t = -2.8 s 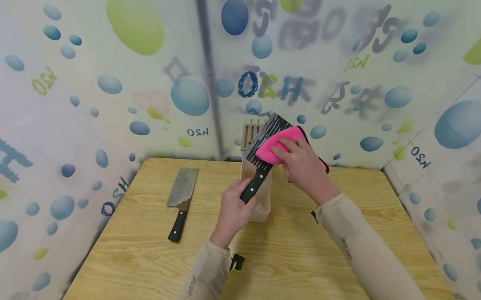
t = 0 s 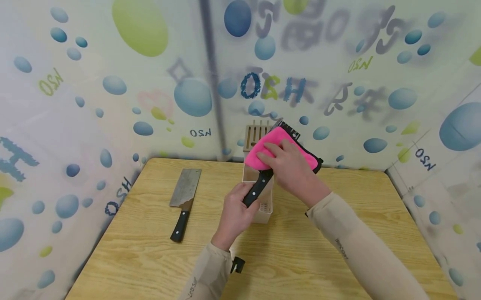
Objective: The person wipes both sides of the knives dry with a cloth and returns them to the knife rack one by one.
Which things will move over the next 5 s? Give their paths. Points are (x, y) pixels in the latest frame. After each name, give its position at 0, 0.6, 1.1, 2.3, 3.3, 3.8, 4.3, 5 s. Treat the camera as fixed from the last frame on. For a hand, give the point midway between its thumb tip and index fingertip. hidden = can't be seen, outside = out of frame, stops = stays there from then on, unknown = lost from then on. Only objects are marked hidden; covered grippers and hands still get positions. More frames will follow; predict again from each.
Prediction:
black striped cleaver: (268, 162) (263, 157) (261, 155) (266, 159) (263, 157) (267, 161) stops
pink cloth with black edge: (279, 149) (281, 150) (290, 150) (284, 146) (291, 153) (296, 145) (296, 137) (297, 135)
right hand: (262, 159) (266, 161) (275, 159) (265, 154) (275, 162) (279, 152) (279, 143) (287, 138)

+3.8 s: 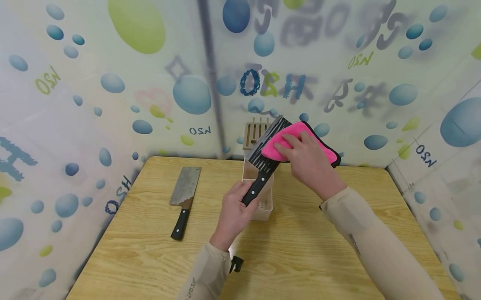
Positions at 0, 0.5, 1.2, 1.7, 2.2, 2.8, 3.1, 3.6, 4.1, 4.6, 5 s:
black striped cleaver: (267, 159) (268, 162) (267, 160) (264, 159) (262, 156) (261, 152) (260, 151) (259, 151) (257, 150) (259, 150) (261, 152)
pink cloth with black edge: (296, 142) (296, 134) (297, 132) (297, 139) (290, 147) (284, 157) (283, 162) (280, 167) (277, 171) (279, 167) (283, 162)
left hand: (255, 191) (256, 192) (254, 191) (254, 192) (251, 190) (251, 187) (251, 187) (250, 185) (248, 182) (250, 183) (251, 186)
right hand: (279, 149) (279, 141) (287, 135) (285, 143) (278, 153) (268, 165) (269, 171) (266, 179) (261, 186) (265, 179) (269, 172)

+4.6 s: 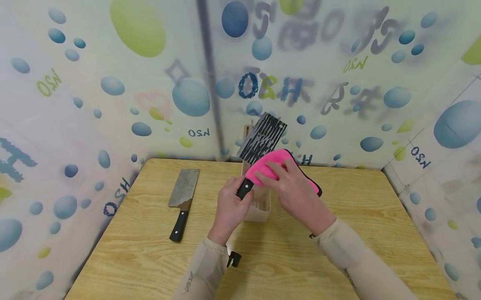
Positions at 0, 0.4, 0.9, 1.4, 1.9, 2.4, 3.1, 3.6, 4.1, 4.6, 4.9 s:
black striped cleaver: (257, 151) (259, 153) (261, 155) (262, 157) (263, 159) (262, 160) (260, 157) (260, 156) (264, 163) stops
pink cloth with black edge: (277, 167) (281, 163) (288, 153) (292, 147) (293, 138) (291, 138) (285, 149) (282, 156) (283, 152) (288, 145) (291, 140)
left hand: (248, 184) (250, 187) (250, 190) (252, 191) (253, 192) (253, 192) (249, 191) (249, 190) (253, 194) stops
right hand: (264, 179) (268, 173) (274, 162) (279, 154) (284, 146) (282, 145) (270, 161) (262, 165) (259, 159) (267, 149) (272, 144)

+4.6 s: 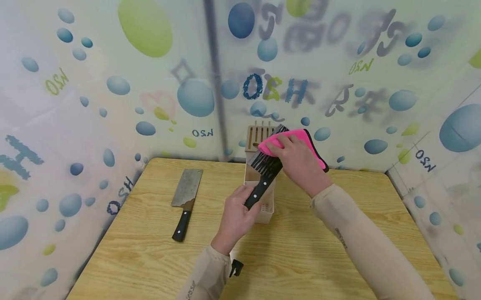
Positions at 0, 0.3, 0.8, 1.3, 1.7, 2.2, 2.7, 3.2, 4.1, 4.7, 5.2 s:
pink cloth with black edge: (292, 146) (295, 141) (293, 134) (294, 143) (291, 147) (282, 157) (277, 163) (276, 165) (272, 169) (276, 163) (287, 153)
left hand: (257, 197) (256, 196) (257, 194) (257, 192) (257, 188) (256, 186) (257, 187) (257, 187) (258, 185) (258, 189) (259, 190)
right hand: (271, 150) (276, 145) (290, 139) (284, 142) (278, 147) (270, 158) (264, 171) (262, 176) (258, 185) (265, 174) (275, 159)

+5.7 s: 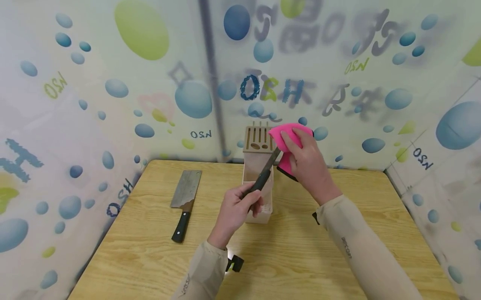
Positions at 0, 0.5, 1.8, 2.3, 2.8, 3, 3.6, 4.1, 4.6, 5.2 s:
black striped cleaver: (270, 163) (272, 164) (263, 158) (263, 158) (262, 156) (263, 159) (266, 162) (266, 166) (266, 164) (254, 156)
pink cloth with black edge: (290, 142) (288, 144) (270, 161) (268, 163) (266, 165) (268, 163) (275, 152) (279, 148) (284, 149) (301, 160)
left hand: (258, 191) (259, 195) (254, 186) (252, 186) (250, 189) (253, 187) (255, 190) (258, 195) (254, 196) (238, 192)
right hand: (282, 142) (290, 135) (264, 163) (260, 172) (258, 179) (261, 175) (267, 161) (271, 155) (277, 153) (294, 160)

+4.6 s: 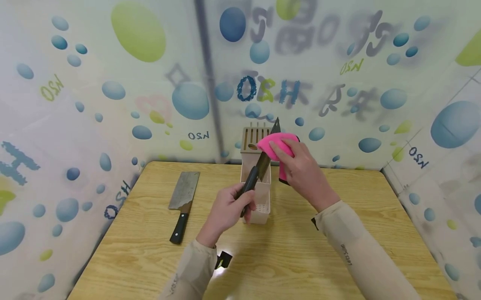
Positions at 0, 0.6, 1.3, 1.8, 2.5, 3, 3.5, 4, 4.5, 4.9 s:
black striped cleaver: (262, 164) (251, 156) (237, 154) (233, 148) (231, 145) (231, 140) (229, 139) (230, 140) (232, 138) (235, 139)
pink cloth with black edge: (280, 149) (298, 160) (301, 190) (299, 200) (298, 207) (302, 206) stops
left hand: (251, 196) (235, 192) (221, 186) (216, 178) (214, 165) (211, 160) (209, 155) (211, 153) (213, 146) (215, 144)
right hand: (274, 153) (291, 160) (294, 186) (289, 192) (273, 181) (261, 181) stops

